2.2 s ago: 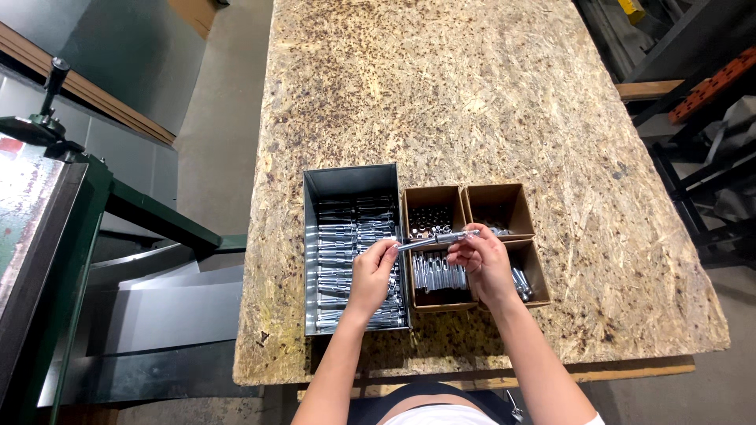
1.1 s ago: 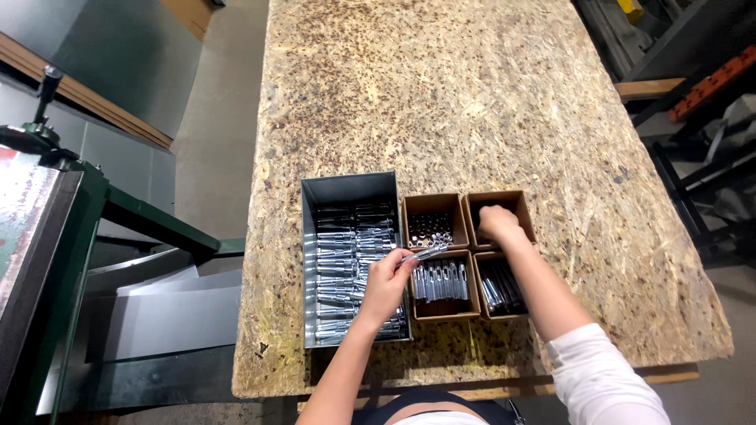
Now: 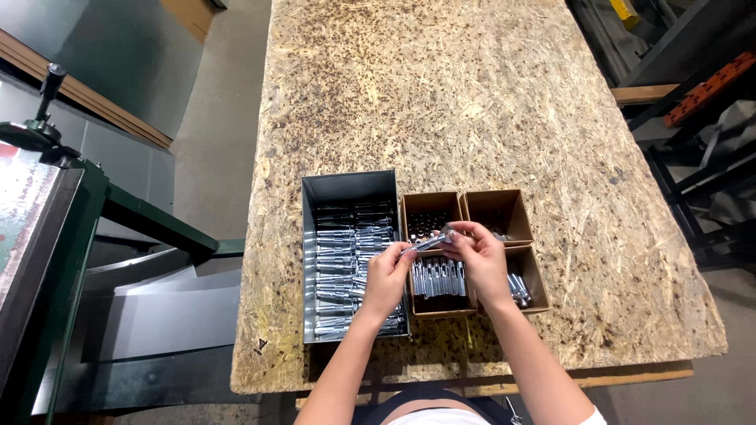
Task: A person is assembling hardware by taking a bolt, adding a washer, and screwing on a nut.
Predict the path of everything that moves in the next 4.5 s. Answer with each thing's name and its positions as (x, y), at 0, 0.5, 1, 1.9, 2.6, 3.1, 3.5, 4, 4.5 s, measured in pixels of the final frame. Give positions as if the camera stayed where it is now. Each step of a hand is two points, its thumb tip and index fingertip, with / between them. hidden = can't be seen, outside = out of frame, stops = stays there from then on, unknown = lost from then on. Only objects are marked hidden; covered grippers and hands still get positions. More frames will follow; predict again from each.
steel bolt: (428, 243) (412, 240) (417, 239) (394, 237) (399, 238) (401, 236) (411, 233) (419, 236) (422, 241)
metal anchor sleeve: (431, 242) (416, 238) (421, 238) (396, 236) (401, 236) (402, 235) (412, 233) (420, 236) (423, 241)
flat steel washer: (449, 234) (432, 231) (434, 232) (407, 230) (411, 231) (413, 230) (424, 227) (432, 231) (436, 237)
steel hex nut: hidden hidden hidden hidden hidden hidden (432, 220) (438, 230) (442, 237)
left hand: (413, 252)/(417, 255) (403, 247)/(408, 253) (408, 247)/(413, 253) (382, 245)/(390, 251) (388, 245)/(395, 250) (388, 244)/(395, 250) (398, 240)/(404, 247) (405, 244)/(409, 250) (404, 245)/(412, 256)
right hand: (453, 236)/(451, 224) (433, 247)/(432, 222) (434, 241)/(437, 223) (431, 229)/(431, 229) (433, 221)/(433, 221) (421, 224)/(419, 219) (432, 222)/(433, 211) (436, 239)/(438, 223) (440, 241)/(438, 230)

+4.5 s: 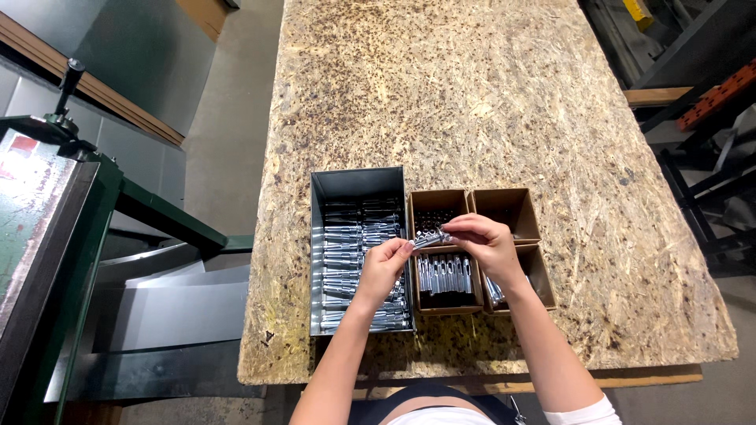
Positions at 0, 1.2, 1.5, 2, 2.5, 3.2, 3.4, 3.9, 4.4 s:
steel bolt: (428, 240) (430, 239) (431, 239) (435, 242) (431, 237) (432, 240) (435, 243) (409, 246) (397, 255)
metal anchor sleeve: (429, 240) (431, 239) (432, 239) (436, 242) (432, 237) (433, 240) (436, 243) (410, 246) (398, 254)
left hand: (410, 243)/(417, 255) (413, 243)/(422, 252) (416, 244)/(424, 249) (421, 247)/(427, 252) (413, 244)/(423, 252) (413, 244)/(423, 255) (419, 246)/(427, 253) (393, 250)/(398, 263) (398, 262)/(401, 252)
right hand: (446, 240)/(444, 229) (450, 235)/(448, 229) (451, 232)/(449, 232) (448, 228)/(450, 233) (460, 229)/(449, 218) (465, 233)/(453, 233) (455, 232)/(461, 255) (428, 240)/(428, 253) (410, 239)/(422, 250)

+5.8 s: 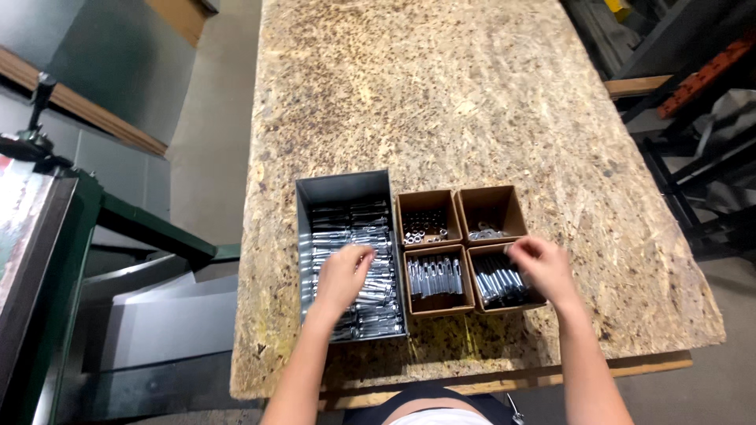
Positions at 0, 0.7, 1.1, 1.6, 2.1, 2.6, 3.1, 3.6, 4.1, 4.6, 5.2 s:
steel bolt: hidden (496, 272) (483, 266) (394, 260) (406, 262) (410, 262) (422, 262) (406, 265) (405, 262) (418, 243) (391, 242)
metal anchor sleeve: hidden hidden hidden hidden hidden (451, 250) (428, 259) (412, 262) (410, 260) (422, 242) (393, 240)
flat steel washer: hidden hidden hidden hidden hidden hidden hidden hidden hidden (446, 228) (405, 232)
left hand: (371, 258)/(375, 255) (430, 283)/(436, 284) (452, 290)/(452, 272) (373, 269)/(385, 279) (383, 267)/(396, 277) (384, 266)/(396, 275) (411, 268)/(417, 267) (389, 266)/(398, 278) (386, 266)/(395, 276) (401, 248)/(409, 260) (378, 248)/(391, 258)
right hand: (509, 256)/(508, 253) (496, 282)/(506, 281) (470, 274)/(472, 267) (421, 266)/(423, 262) (414, 278)/(426, 284) (450, 254)/(444, 250) (417, 268)/(413, 258) (475, 229)/(477, 222) (484, 213)/(484, 215) (451, 229)/(444, 218) (423, 215)/(419, 205)

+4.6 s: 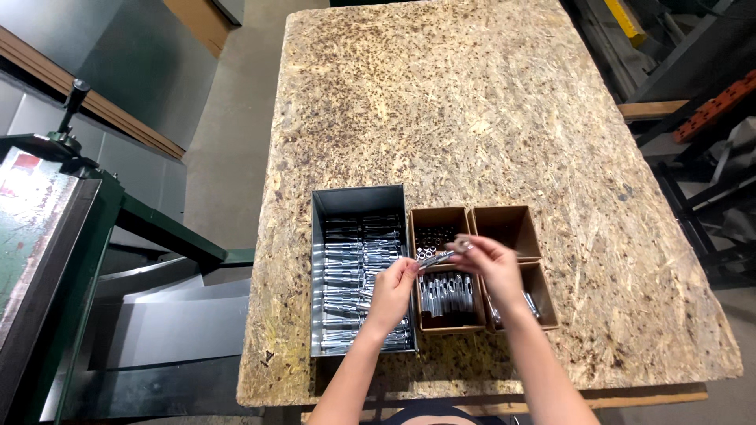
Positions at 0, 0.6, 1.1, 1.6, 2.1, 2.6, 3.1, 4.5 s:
steel bolt: (432, 260) (405, 257) (396, 257) (406, 259) (405, 259) (413, 257) (425, 262) (426, 261)
metal anchor sleeve: (436, 259) (408, 256) (398, 256) (408, 258) (407, 258) (414, 256) (427, 262) (428, 260)
flat steel washer: (461, 246) (419, 248) (411, 249) (420, 251) (420, 252) (427, 250) (442, 258) (445, 255)
steel hex nut: hidden hidden hidden hidden hidden (439, 227) (447, 258) (450, 255)
left hand: (415, 264)/(423, 276) (392, 262)/(404, 273) (380, 264)/(392, 274) (389, 264)/(403, 274) (388, 264)/(402, 273) (395, 261)/(407, 273) (405, 266)/(415, 279) (407, 265)/(418, 276)
right hand: (466, 247)/(459, 236) (437, 231)/(433, 222) (436, 243)/(436, 241) (436, 246)/(436, 243) (439, 249)/(440, 246) (438, 231)/(438, 215) (442, 264)/(446, 250) (453, 256)/(443, 242)

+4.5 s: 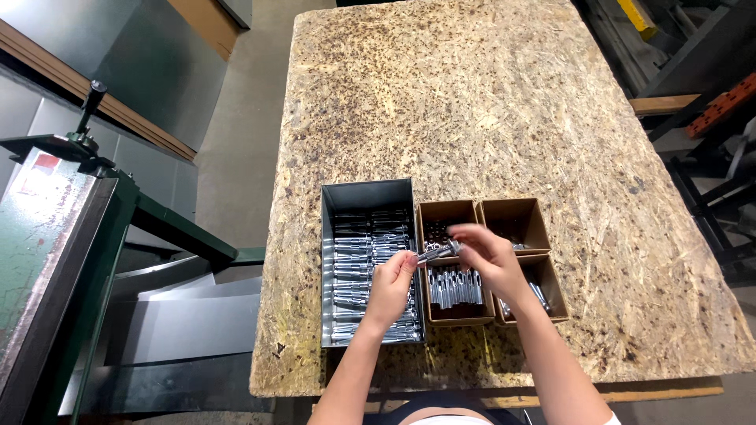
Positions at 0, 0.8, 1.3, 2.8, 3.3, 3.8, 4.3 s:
steel bolt: hidden hidden hidden hidden (514, 278) (470, 264) (411, 256)
left hand: (413, 257)/(424, 268) (414, 257)/(423, 270) (403, 255)/(411, 270) (394, 267)/(395, 264) (429, 282)/(434, 282) (449, 281)/(453, 269) (389, 263)/(401, 274)
right hand: (458, 248)/(449, 234) (456, 246)/(462, 267) (440, 245)/(448, 263) (523, 285)/(520, 279) (508, 290)/(521, 295) (462, 269)/(460, 260) (423, 287)/(426, 281)

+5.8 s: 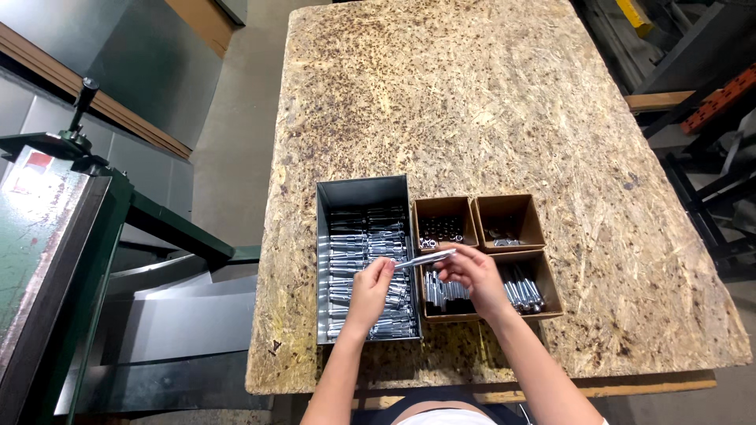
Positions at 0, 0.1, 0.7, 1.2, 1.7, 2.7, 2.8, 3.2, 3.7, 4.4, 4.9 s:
steel bolt: (413, 262) (419, 262) (398, 256) (403, 251) (431, 246) (399, 245) (395, 248) (386, 248) (422, 254) (436, 269) (440, 267)
metal anchor sleeve: (436, 256) (427, 259) (400, 253) (406, 249) (435, 245) (401, 242) (397, 246) (388, 247) (425, 253) (437, 267) (442, 267)
flat steel washer: hidden hidden hidden (494, 229) (448, 234) (411, 235) (407, 238) (397, 239) (437, 247) (452, 264) (457, 262)
steel hex nut: hidden hidden hidden hidden hidden hidden hidden hidden (455, 242) (459, 263) (463, 261)
left hand: (391, 264)/(401, 272) (401, 263)/(408, 267) (388, 268)/(396, 274) (397, 264)/(402, 264) (419, 259)/(423, 259) (388, 257)/(398, 258) (384, 261)/(394, 261) (374, 263)/(383, 262) (409, 263)/(415, 265) (422, 274)/(427, 282) (428, 274)/(434, 277)
right hand: (453, 254)/(441, 246) (446, 255)/(430, 249) (495, 233)/(496, 229) (494, 228)/(495, 227) (450, 235)/(450, 228) (428, 237)/(425, 221) (427, 232)/(426, 229) (429, 231)/(434, 226) (455, 245)/(454, 235) (454, 271)/(457, 255) (464, 241)/(462, 278)

